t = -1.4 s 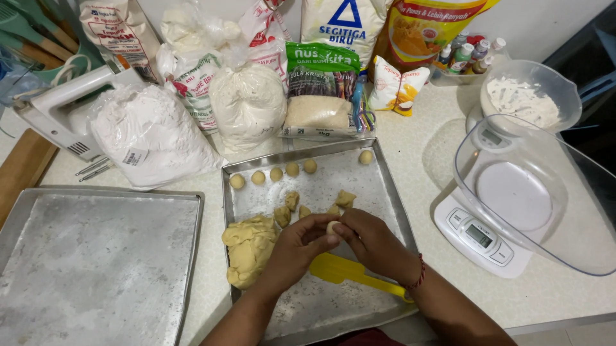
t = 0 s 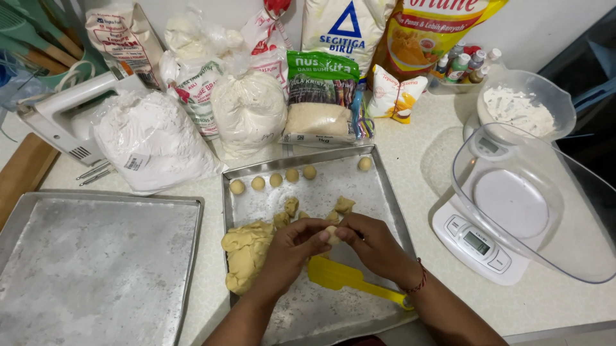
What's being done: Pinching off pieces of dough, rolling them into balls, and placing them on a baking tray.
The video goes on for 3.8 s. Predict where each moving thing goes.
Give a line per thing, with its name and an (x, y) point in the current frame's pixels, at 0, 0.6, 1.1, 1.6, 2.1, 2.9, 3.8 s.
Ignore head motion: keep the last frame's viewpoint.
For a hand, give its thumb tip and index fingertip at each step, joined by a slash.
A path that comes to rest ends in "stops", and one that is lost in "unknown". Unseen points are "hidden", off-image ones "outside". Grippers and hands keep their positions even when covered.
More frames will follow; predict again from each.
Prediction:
right hand: (338, 230)/(342, 242) (339, 231)/(344, 244) (338, 235)/(341, 247) (337, 235)/(343, 246) (340, 232)/(346, 245) (347, 220)/(349, 234) (339, 232)/(345, 242)

